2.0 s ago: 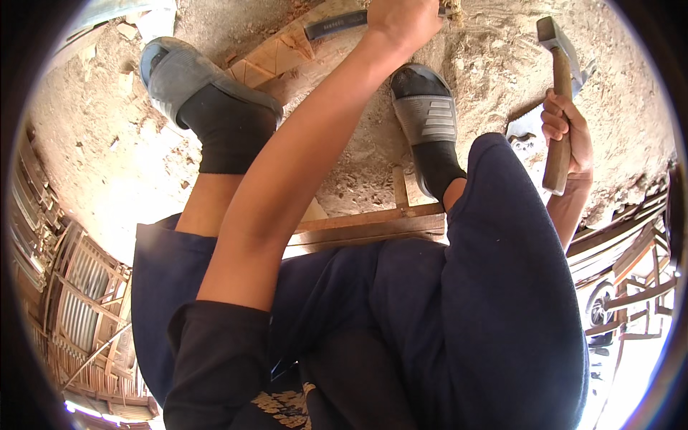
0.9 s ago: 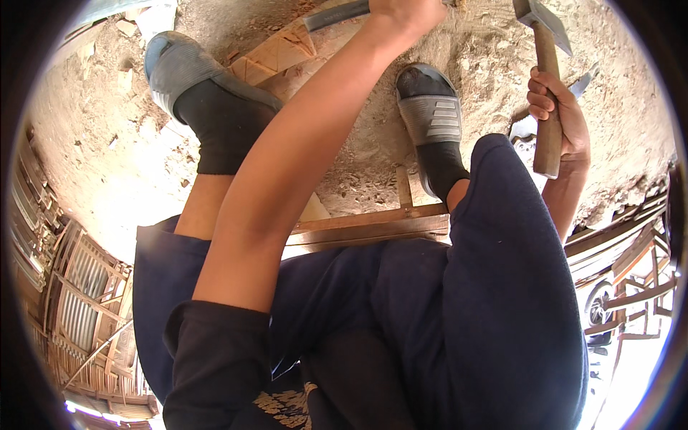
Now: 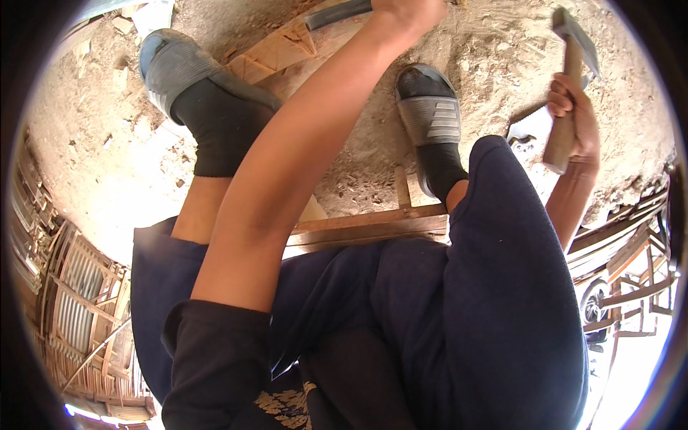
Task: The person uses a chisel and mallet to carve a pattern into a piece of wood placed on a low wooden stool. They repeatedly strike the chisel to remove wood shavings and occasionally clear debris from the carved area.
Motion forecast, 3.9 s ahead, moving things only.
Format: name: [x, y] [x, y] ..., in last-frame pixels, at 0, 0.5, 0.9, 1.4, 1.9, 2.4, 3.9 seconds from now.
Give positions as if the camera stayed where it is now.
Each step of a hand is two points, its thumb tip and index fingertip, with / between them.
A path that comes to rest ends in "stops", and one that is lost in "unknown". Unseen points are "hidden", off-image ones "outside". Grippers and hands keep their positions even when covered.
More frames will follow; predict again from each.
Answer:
steel chisel with frayed end: [365, 5] [350, 7] [326, 10] [281, 3] [287, 44] [267, 57] [445, 30]
wooden-handled hatchet (mallet): [572, 77] [548, 61] [502, 77] [546, 100] [534, 118] [537, 127] [571, 103]
left hand: outside outside outside [288, 31]/[270, 6] [286, 72]/[269, 55] [348, 61]/[322, 49] [505, 33]/[492, 23]
right hand: [559, 78]/[555, 74] [541, 51]/[538, 54] [488, 94]/[490, 93] [534, 112]/[534, 113] [501, 135]/[500, 133] [505, 140]/[504, 138] [561, 119]/[558, 116]

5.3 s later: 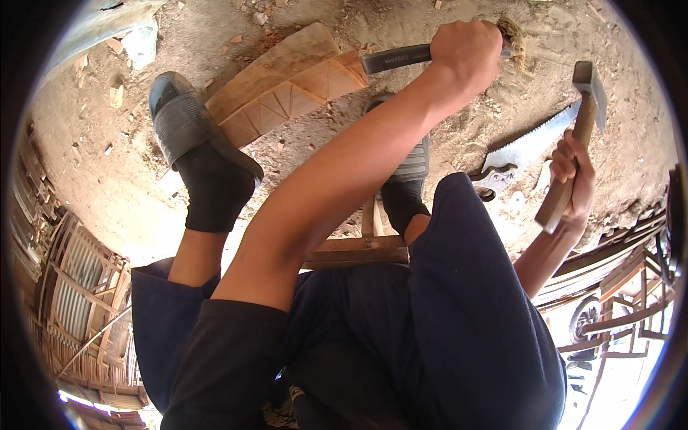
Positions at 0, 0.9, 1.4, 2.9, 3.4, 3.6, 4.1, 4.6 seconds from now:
steel chisel with frayed end: [428, 53] [417, 49] [431, 59] [434, 61] [426, 57] [414, 55] [406, 55] [423, 56]
wooden-handled hatchet (mallet): [582, 134] [563, 126] [590, 140] [580, 132] [572, 120] [542, 130] [541, 120] [535, 130]
left hand: [484, 55]/[479, 52] [474, 47]/[468, 45] [493, 61]/[485, 56] [482, 53]/[479, 52] [478, 46]/[476, 47] [466, 42]/[464, 41] [464, 44]/[458, 37] [500, 46]/[487, 36]
right hand: [571, 139]/[571, 140] [551, 144]/[550, 139] [581, 152]/[576, 142] [561, 133]/[559, 126] [557, 124]/[553, 123] [530, 147]/[529, 147] [528, 137]/[527, 132] [524, 137]/[523, 135]

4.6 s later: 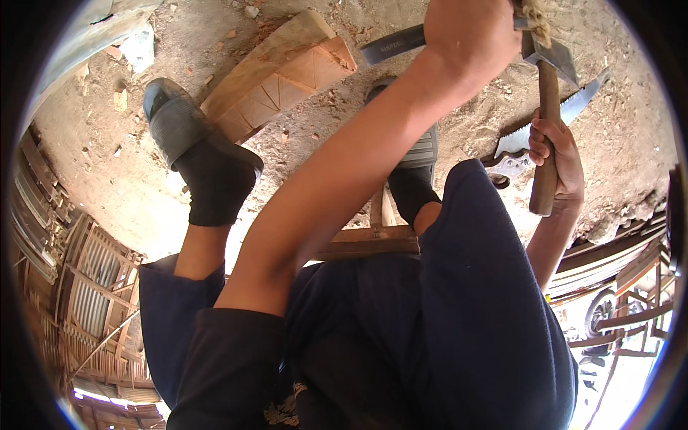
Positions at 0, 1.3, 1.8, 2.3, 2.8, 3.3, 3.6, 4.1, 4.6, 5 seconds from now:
steel chisel with frayed end: [424, 35] [421, 37] [418, 35] [419, 34] [417, 34] [414, 36] [400, 39] [389, 37] [380, 38] [382, 39]
wooden-handled hatchet (mallet): [549, 113] [540, 116] [583, 96] [587, 94] [590, 94] [592, 93] [549, 104] [535, 107] [532, 104] [567, 80]
left hand: [505, 22]/[490, 12] [482, 26]/[477, 24] [485, 30]/[475, 23] [474, 25]/[473, 26] [480, 32]/[474, 28] [471, 26]/[469, 27] [453, 26]/[452, 25] [444, 20]/[439, 23] [438, 25]/[434, 22] [436, 27]/[435, 25]
right hand: [538, 120]/[537, 118] [527, 121]/[526, 118] [572, 99]/[567, 98] [577, 91]/[569, 88] [581, 92]/[578, 90] [582, 88]/[577, 90] [535, 123]/[533, 119] [522, 123]/[522, 120] [521, 124]/[522, 125] [546, 79]/[542, 78]

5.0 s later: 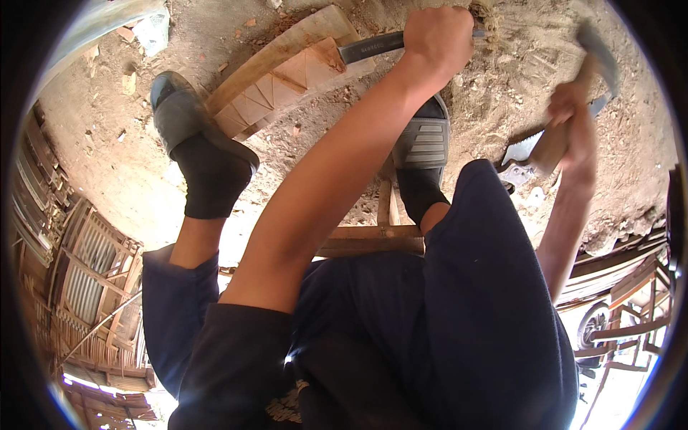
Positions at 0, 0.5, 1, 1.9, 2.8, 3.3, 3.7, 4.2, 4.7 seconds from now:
steel chisel with frayed end: [402, 40] [394, 34] [381, 34] [298, 43] [245, 112] [250, 99] [261, 58] [289, 23] [359, 13]
wooden-handled hatchet (mallet): [578, 95] [600, 105] [556, 100] [519, 111] [504, 107] [500, 107] [505, 104] stops
left hand: [456, 33]/[455, 31] [451, 17]/[446, 14] [438, 16]/[433, 17] outside [294, 94]/[258, 77] [314, 80]/[280, 69] outside outside outside
right hand: [559, 92]/[555, 91] [590, 100]/[592, 105] [546, 110]/[543, 109] [506, 120]/[504, 119] [487, 118]/[486, 119] [486, 116]/[481, 118] [503, 101]/[489, 99] [495, 100]/[483, 95] [496, 99]/[486, 98]

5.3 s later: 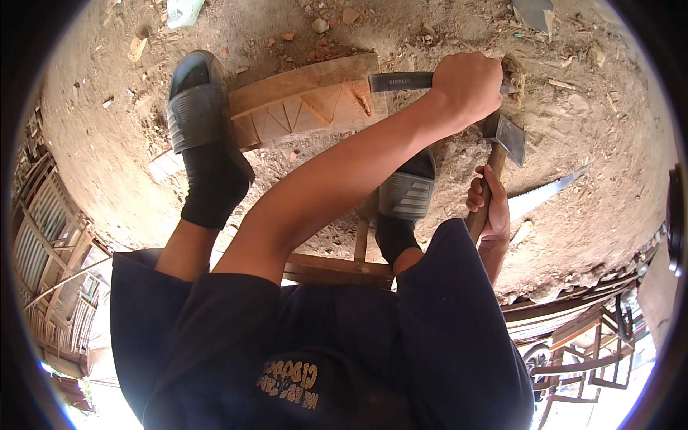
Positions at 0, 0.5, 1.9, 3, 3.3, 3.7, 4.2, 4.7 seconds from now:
steel chisel with frayed end: [430, 80] [429, 85] [424, 77] [409, 71] [400, 73] [399, 74] [429, 86] [417, 91]
wooden-handled hatchet (mallet): [492, 172] [491, 171] [536, 157] [546, 148] [521, 154] [526, 151] [503, 177] [494, 176]
left hand: [487, 91]/[476, 87] [486, 99]/[476, 90] [473, 86]/[467, 83] [459, 82]/[451, 80] [456, 83]/[448, 81] [458, 86]/[450, 80] [501, 107]/[489, 94] [479, 107]/[469, 98]
right hand: [489, 168]/[478, 169] [487, 168]/[476, 169] [549, 140]/[532, 145] [555, 128]/[540, 136] [526, 136]/[511, 156] [529, 134]/[514, 151] [509, 158]/[496, 170] [500, 158]/[487, 168]

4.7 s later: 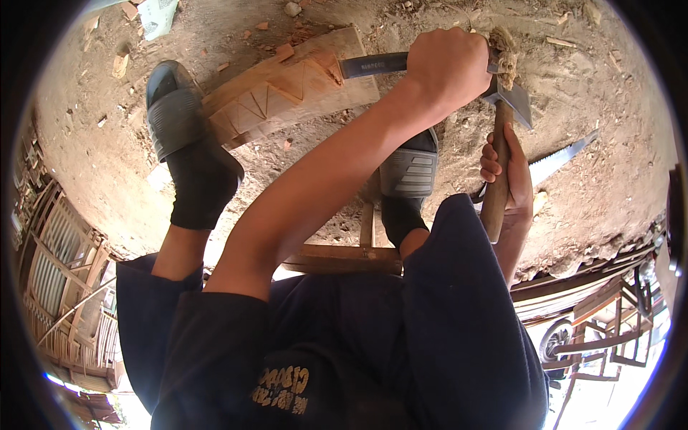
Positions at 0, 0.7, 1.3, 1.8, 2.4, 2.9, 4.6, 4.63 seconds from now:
steel chisel with frayed end: [406, 61] [406, 60] [404, 56] [402, 53] [394, 51] [389, 50] [360, 56] [356, 58]
wooden-handled hatchet (mallet): [502, 145] [499, 146] [566, 129] [544, 111] [526, 115] [539, 113] [495, 117] [497, 117]
left hand: [476, 71]/[464, 62] [471, 69]/[463, 62] [460, 61]/[456, 60] [456, 58]/[453, 55] [449, 54]/[444, 54] [440, 41]/[437, 41] [418, 45]/[414, 45] [418, 47]/[414, 47]
right hand: [506, 125]/[493, 137] [505, 125]/[491, 138] [577, 107]/[559, 112] [550, 83]/[538, 94] [528, 92]/[516, 109] [538, 91]/[526, 108] [487, 93]/[482, 118] [491, 94]/[485, 119]

